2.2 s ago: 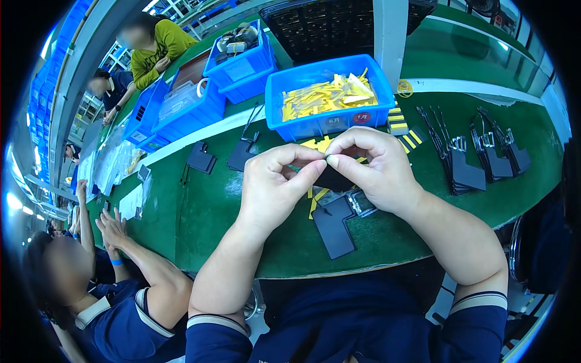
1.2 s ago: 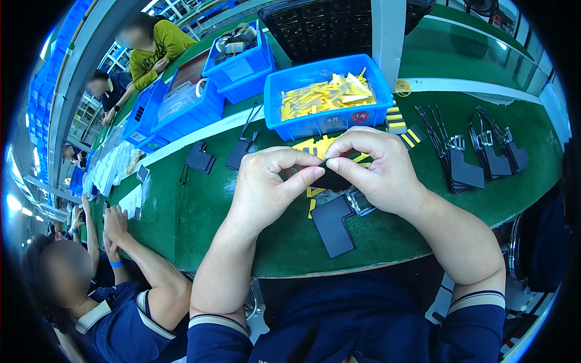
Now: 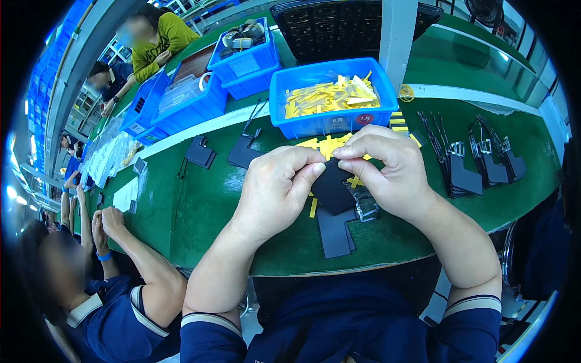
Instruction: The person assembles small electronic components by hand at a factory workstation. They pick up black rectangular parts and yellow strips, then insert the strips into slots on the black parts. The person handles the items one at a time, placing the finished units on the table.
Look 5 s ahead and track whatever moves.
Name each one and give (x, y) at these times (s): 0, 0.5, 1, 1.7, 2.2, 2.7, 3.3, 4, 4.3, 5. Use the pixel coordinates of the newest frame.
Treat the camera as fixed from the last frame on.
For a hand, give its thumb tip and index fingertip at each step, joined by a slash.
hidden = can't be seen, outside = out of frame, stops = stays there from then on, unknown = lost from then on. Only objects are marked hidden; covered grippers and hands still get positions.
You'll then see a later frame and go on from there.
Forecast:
black L-shaped part with cable: (332, 188) (327, 186) (326, 180) (328, 184) (325, 192) (331, 184) (331, 187) (324, 186) (212, 139) (198, 152)
left hand: (318, 168)/(318, 164) (316, 162)/(315, 157) (309, 154)/(308, 152) (323, 165)/(319, 160) (321, 163)/(321, 163) (311, 158)/(311, 162) (314, 166)/(313, 167) (314, 164)/(312, 162) (195, 131)/(198, 132) (269, 164)/(235, 147)
right hand: (346, 165)/(342, 156) (343, 164)/(336, 149) (345, 156)/(343, 144) (344, 166)/(340, 157) (344, 170)/(336, 160) (350, 163)/(342, 153) (349, 164)/(341, 157) (344, 165)/(337, 146) (343, 156)/(340, 125) (344, 166)/(339, 147)

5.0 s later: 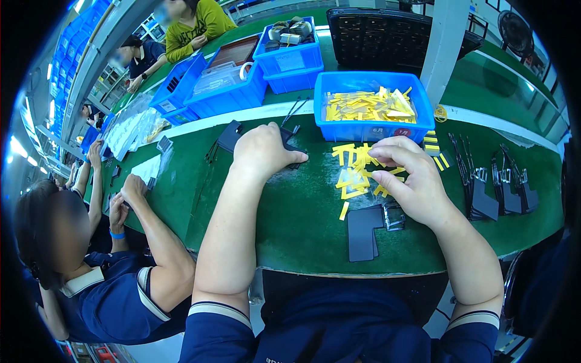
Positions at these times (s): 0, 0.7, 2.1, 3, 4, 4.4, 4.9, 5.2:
black L-shaped part with cable: (288, 148) (382, 182) (392, 193) (409, 176) (399, 196) (394, 197) (395, 178) (396, 177)
left hand: (301, 162)/(269, 141) (368, 175)/(361, 162) (374, 185)/(367, 169) (367, 162)/(366, 155) (376, 175)/(377, 166) (378, 178)/(377, 167) (368, 174)/(368, 136) (368, 173)/(361, 164)
right hand: (379, 175)/(377, 156) (390, 165)/(388, 158) (391, 174)/(389, 167) (388, 169)/(390, 154) (383, 182)/(391, 177) (382, 181)/(389, 173) (377, 166)/(373, 158) (377, 161)/(373, 155)

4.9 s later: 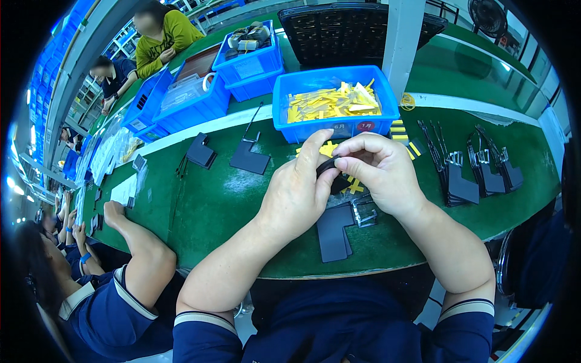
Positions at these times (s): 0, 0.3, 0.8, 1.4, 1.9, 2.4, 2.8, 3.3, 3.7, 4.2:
left hand: (333, 172)/(327, 134) (332, 171)/(325, 163) (335, 173)/(332, 158) (320, 164)/(321, 161) (327, 165)/(326, 158) (324, 168)/(323, 171) (325, 170)/(325, 170) (326, 170)/(325, 171) (323, 172)/(318, 177) (326, 175)/(323, 174)

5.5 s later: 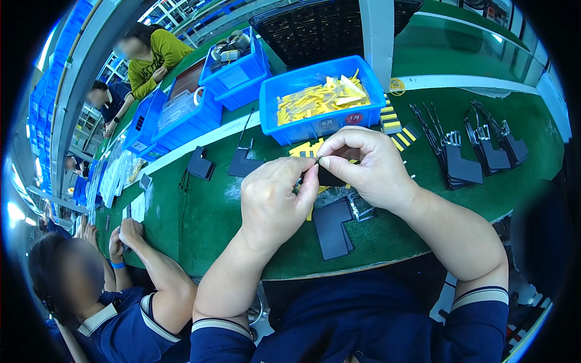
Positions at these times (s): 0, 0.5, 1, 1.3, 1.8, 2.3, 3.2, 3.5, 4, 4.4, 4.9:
left hand: (312, 170)/(309, 165) (313, 173)/(309, 168) (316, 171)/(311, 168) (313, 168)/(315, 165) (314, 169)/(315, 160) (318, 167)/(314, 158) (312, 165)/(317, 162) (305, 160)/(310, 156) (309, 165)/(311, 159) (308, 167)/(311, 159) (314, 169)/(317, 161)

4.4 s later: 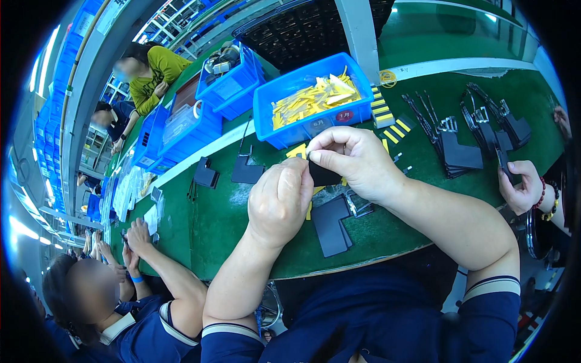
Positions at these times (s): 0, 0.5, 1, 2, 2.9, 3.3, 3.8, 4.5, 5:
black L-shaped part with cable: (324, 173) (325, 173) (319, 174) (319, 174) (315, 177) (316, 175) (313, 175) (302, 182) (301, 183)
left hand: (302, 169)/(302, 161) (308, 170)/(308, 162) (304, 166)/(300, 161) (308, 170)/(305, 163) (305, 172)/(300, 166) (304, 177)/(301, 173) (301, 173)/(302, 163) (294, 177)/(289, 173) (296, 180)/(287, 173)
right hand: (312, 154)/(308, 154) (314, 158)/(310, 154) (314, 159)/(313, 157) (318, 160)/(319, 158) (317, 164)/(316, 161) (317, 166)/(317, 161) (314, 163)/(316, 160) (306, 171)/(310, 168) (305, 173)/(310, 170)

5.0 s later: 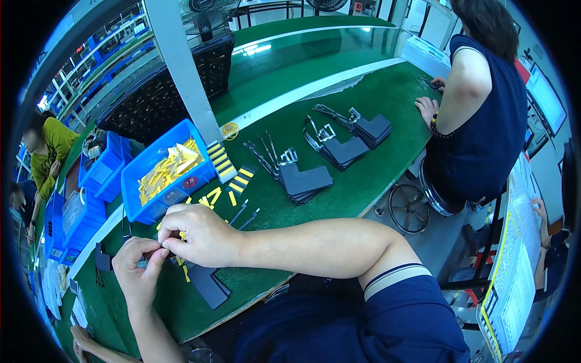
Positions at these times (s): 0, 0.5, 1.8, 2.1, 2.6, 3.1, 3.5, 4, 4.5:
black L-shaped part with cable: (169, 253) (167, 255) (168, 252) (168, 250) (181, 237) (183, 235) (180, 236) (178, 251) (173, 249)
left hand: (165, 251)/(157, 247) (163, 254)/(156, 250) (161, 253)/(155, 250) (161, 250)/(155, 247) (167, 243)/(164, 238) (169, 238)/(166, 232) (167, 238)/(164, 233) (157, 237)/(161, 235) (158, 235)/(156, 232)
right hand: (168, 244)/(171, 240) (166, 246)/(169, 243) (166, 240)/(169, 238) (167, 236)/(169, 235) (173, 223)/(173, 221) (174, 216)/(172, 216) (174, 216)/(172, 215) (177, 227)/(171, 222) (174, 228)/(172, 223)

